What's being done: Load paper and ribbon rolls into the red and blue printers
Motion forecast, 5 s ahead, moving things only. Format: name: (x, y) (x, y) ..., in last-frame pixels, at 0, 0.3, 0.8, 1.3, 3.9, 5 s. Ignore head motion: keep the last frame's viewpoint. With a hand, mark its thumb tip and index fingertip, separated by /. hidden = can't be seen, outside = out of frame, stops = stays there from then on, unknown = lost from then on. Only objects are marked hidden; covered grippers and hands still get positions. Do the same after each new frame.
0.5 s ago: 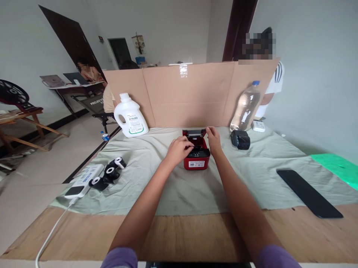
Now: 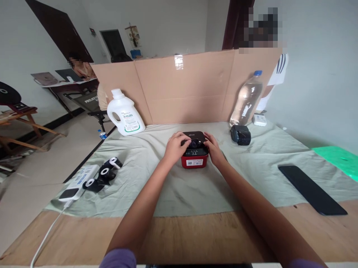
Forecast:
red printer with black lid: (194, 152) (195, 151) (194, 150) (194, 149) (133, 138) (133, 138)
left hand: (190, 140)/(192, 141) (191, 139)/(192, 140) (183, 146)/(181, 132) (183, 142)/(182, 132) (122, 134)/(123, 134) (198, 186)/(197, 170)
right hand: (204, 143)/(203, 133) (204, 144)/(203, 134) (204, 145)/(201, 135) (206, 141)/(202, 135) (136, 147)/(143, 130) (226, 138)/(246, 126)

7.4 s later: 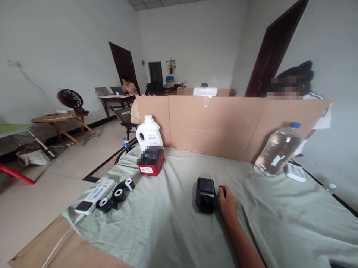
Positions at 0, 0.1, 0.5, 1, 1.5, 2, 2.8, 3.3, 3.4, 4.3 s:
small dark blue printer: (205, 195) (205, 195) (205, 195) (205, 183) (205, 196) (204, 196) (204, 194) (203, 193) (204, 193) (199, 191)
black roll with long loose strip: hidden hidden hidden hidden hidden hidden hidden (207, 184) (207, 184) (147, 179)
right hand: (221, 189)/(218, 188) (221, 189)/(218, 189) (220, 188)/(218, 188) (217, 188)/(215, 182) (216, 188)/(212, 184) (216, 188)/(212, 190) (215, 182)/(210, 178) (210, 181)/(210, 181) (210, 187)/(207, 185) (145, 181)/(144, 178)

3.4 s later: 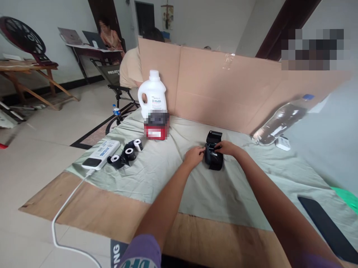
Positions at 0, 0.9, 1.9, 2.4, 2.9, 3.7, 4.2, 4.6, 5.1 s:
black roll with long loose strip: (213, 148) (159, 140) hidden (153, 145) stops
white paper roll with dark end: (138, 145) (138, 145) (136, 143) (144, 137) (197, 139) (215, 142) (216, 143) (218, 145) (213, 148)
left hand: (202, 153)/(206, 149) (203, 153)/(206, 149) (202, 152)/(207, 149) (202, 152)/(206, 148) (197, 141)/(196, 135) (218, 151)/(212, 130) (216, 151)/(210, 132) (215, 154)/(218, 149) (212, 153)/(214, 152)
right hand: (215, 151)/(213, 149) (157, 142)/(155, 138) (135, 145)/(139, 143) (143, 129)/(143, 130) (200, 134)/(197, 135) (215, 146)/(215, 143) (215, 148)/(213, 147) (221, 147)/(214, 143) (216, 149)/(215, 143)

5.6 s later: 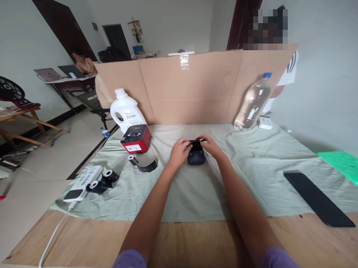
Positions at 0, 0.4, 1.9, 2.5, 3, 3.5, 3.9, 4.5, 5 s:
red printer with black lid: (136, 139) (136, 139) (136, 139) (136, 139) (136, 139) (143, 137) (182, 136) (188, 153) (189, 154)
small dark blue printer: (196, 154) (195, 153) (212, 141) (242, 135) stops
left hand: (192, 146)/(193, 147) (190, 139)/(192, 142) (186, 153)/(188, 145) (189, 154)/(191, 148) (124, 136)/(123, 131) (127, 139)/(127, 135) (165, 140)/(166, 134) (176, 162)/(174, 153) (176, 162)/(176, 155)
right hand: (198, 142)/(196, 139) (200, 147)/(197, 139) (207, 150)/(217, 139) (234, 142)/(253, 135) (158, 145)/(161, 136) unknown

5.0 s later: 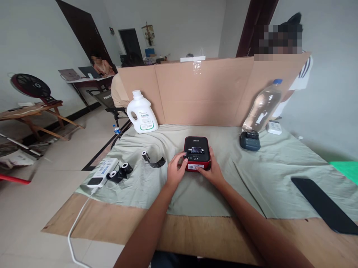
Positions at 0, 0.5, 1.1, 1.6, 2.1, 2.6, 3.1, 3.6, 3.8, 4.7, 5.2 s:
black roll with long loose strip: (145, 156) (145, 156) (145, 156) (145, 156) (145, 156) (145, 155) (153, 152) (188, 151) (188, 147) (193, 143) (197, 142)
black roll with short purplish strip: (197, 150) (197, 150) (196, 146) (168, 144) (143, 143) stops
left hand: (186, 159)/(186, 154) (186, 158)/(186, 155) (185, 159)/(187, 154) (185, 158)/(186, 152) (191, 159)/(189, 153) (194, 162)/(188, 151) (191, 162)/(187, 152) (188, 161)/(188, 152) stops
right hand: (197, 167)/(210, 146) (204, 162)/(209, 147) (198, 148)/(195, 150) unknown

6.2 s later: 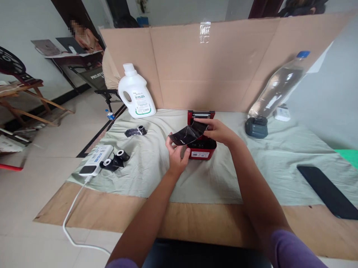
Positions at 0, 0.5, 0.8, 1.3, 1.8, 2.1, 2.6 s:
black roll with long loose strip: (199, 129) (201, 133) (200, 143) (201, 141) (202, 146) (204, 144) (204, 148)
left hand: (188, 149)/(187, 142) (192, 151)/(192, 142) (194, 152)/(194, 142) (197, 153)/(200, 143) (198, 157)/(203, 155) (198, 154)/(199, 146) (198, 153)/(196, 137)
right hand: (202, 134)/(192, 123) (203, 134)/(197, 130) (209, 136)/(199, 131) (218, 123)/(215, 118) (212, 126)/(210, 126) (213, 135)/(211, 125) (212, 136)/(214, 126)

